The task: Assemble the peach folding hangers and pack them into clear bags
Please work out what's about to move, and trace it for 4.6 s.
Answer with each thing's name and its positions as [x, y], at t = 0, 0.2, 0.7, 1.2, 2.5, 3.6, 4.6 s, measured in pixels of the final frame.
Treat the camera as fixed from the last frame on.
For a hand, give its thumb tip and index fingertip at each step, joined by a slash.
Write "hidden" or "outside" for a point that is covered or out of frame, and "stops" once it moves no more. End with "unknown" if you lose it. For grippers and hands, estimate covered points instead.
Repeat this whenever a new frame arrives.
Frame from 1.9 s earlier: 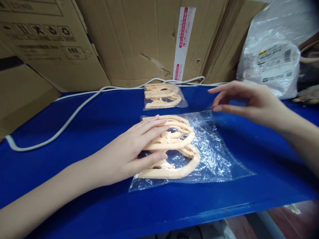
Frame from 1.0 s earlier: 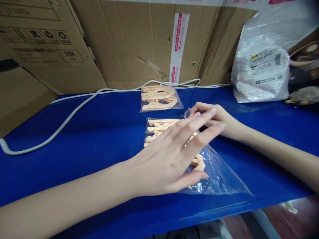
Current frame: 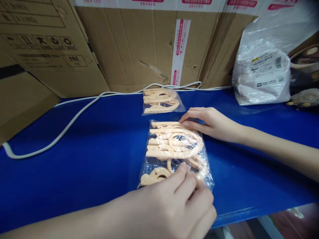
clear plastic hanger bag: [175, 153] [175, 152] [178, 149] [170, 76] [160, 92] stops
left hand: [201, 207]/[200, 190] [201, 210]/[200, 197] [215, 204]/[206, 189] [192, 96]/[188, 104] [163, 105]/[178, 101] [167, 144]/[164, 123] [167, 145]/[165, 125]
right hand: [182, 124]/[179, 126] [177, 124]/[174, 124] [163, 113]/[181, 123] [161, 57]/[171, 72] [160, 79]/[164, 83] [174, 139]/[166, 122] [175, 140]/[166, 123]

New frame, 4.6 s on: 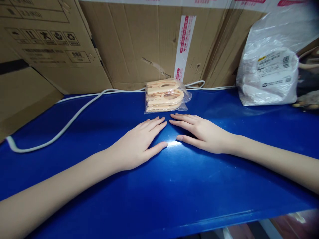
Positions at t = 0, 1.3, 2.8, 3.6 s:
clear plastic hanger bag: [165, 90] [165, 90] [166, 88] [171, 96]
left hand: [169, 143]/[167, 123] [169, 143]/[167, 123] [153, 86]/[149, 86] [151, 91]/[154, 85]
right hand: [177, 139]/[168, 122] [176, 138]/[169, 122] [185, 90]/[181, 88] [180, 87]/[178, 88]

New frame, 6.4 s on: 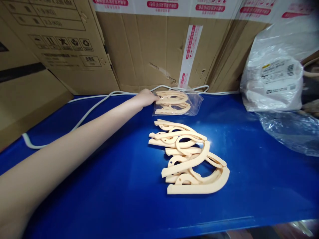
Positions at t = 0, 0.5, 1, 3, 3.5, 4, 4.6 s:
clear plastic hanger bag: [177, 102] [178, 102] [182, 113] [220, 119] [286, 115] stops
peach folding hanger: hidden hidden hidden hidden [161, 116] [164, 117] [187, 105]
left hand: [161, 97]/[157, 96] [161, 96]/[164, 91] [158, 119]/[160, 99] [177, 98]/[177, 91] [151, 117]/[151, 107] [153, 119]/[154, 113] [164, 88]/[168, 105]

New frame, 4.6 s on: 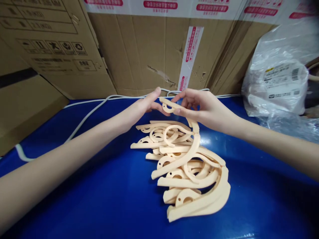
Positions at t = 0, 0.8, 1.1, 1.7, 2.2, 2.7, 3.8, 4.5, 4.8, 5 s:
peach folding hanger: [187, 116] [190, 105] [205, 94] [171, 74] [168, 93] [165, 99] [198, 85] [215, 89] [177, 82] [172, 91]
peach hanger clip piece: hidden [169, 89] [158, 93] hidden hidden hidden hidden hidden hidden hidden
curved peach hanger arm: hidden hidden hidden hidden hidden [194, 103] [193, 96] stops
left hand: [162, 98]/[167, 114] [165, 78]/[163, 86] [160, 86]/[155, 93] [168, 83]/[175, 86] [168, 106]/[176, 100] [172, 83]/[169, 94] [173, 83]/[167, 92] [171, 92]/[167, 98] [174, 84]/[177, 91] [174, 85]/[177, 91]
right hand: [171, 111]/[171, 106] [174, 80]/[173, 80] [179, 75]/[179, 83] [202, 67]/[212, 61] [184, 91]/[182, 96] [187, 92]/[193, 94] [187, 79]/[184, 86] [210, 50]/[207, 53] [200, 75]/[205, 69] [187, 89]/[189, 91]

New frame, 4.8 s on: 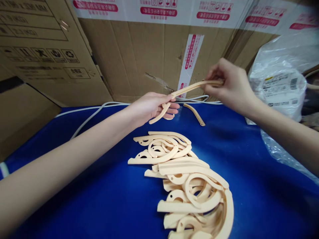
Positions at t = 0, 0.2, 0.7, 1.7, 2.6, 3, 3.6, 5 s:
clear plastic hanger bag: [284, 147] [284, 147] [284, 147] [284, 147] [284, 147] [299, 149] [292, 144] [288, 131]
peach folding hanger: [177, 94] [173, 103] [149, 107] [141, 112] stops
curved peach hanger arm: hidden hidden [202, 82] [198, 113] [193, 113] stops
left hand: [174, 96]/[177, 104] [174, 97]/[177, 104] [153, 98]/[154, 105] [146, 112]/[143, 106] [145, 112]/[142, 107] [145, 111]/[141, 107] [145, 111]/[142, 108] [151, 117]/[150, 111]
right hand: [201, 88]/[207, 82] [187, 101]/[190, 102] [199, 84]/[197, 91] [194, 115]/[194, 111] unknown

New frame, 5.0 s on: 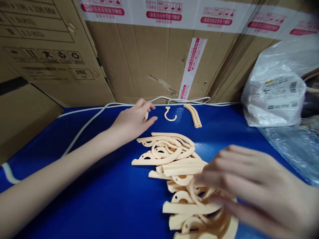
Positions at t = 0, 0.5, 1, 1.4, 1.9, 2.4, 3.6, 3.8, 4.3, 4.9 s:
peach folding hanger: [168, 139] [168, 138] [160, 123] [172, 121] [203, 123] [227, 108] [161, 101] [152, 111] [149, 108] [153, 113]
peach hanger clip piece: hidden hidden hidden [154, 111] [161, 105] [145, 115] hidden hidden hidden hidden
curved peach hanger arm: hidden hidden hidden hidden hidden hidden hidden [188, 94] [202, 117] [199, 120]
left hand: [155, 118]/[153, 112] [152, 144]/[150, 139] [160, 126]/[154, 128] [159, 87]/[154, 102] [168, 75]/[163, 91] [149, 103]/[144, 106] [167, 113]/[169, 108] [165, 115]/[162, 109] [164, 93]/[162, 105] [169, 101]/[160, 107]

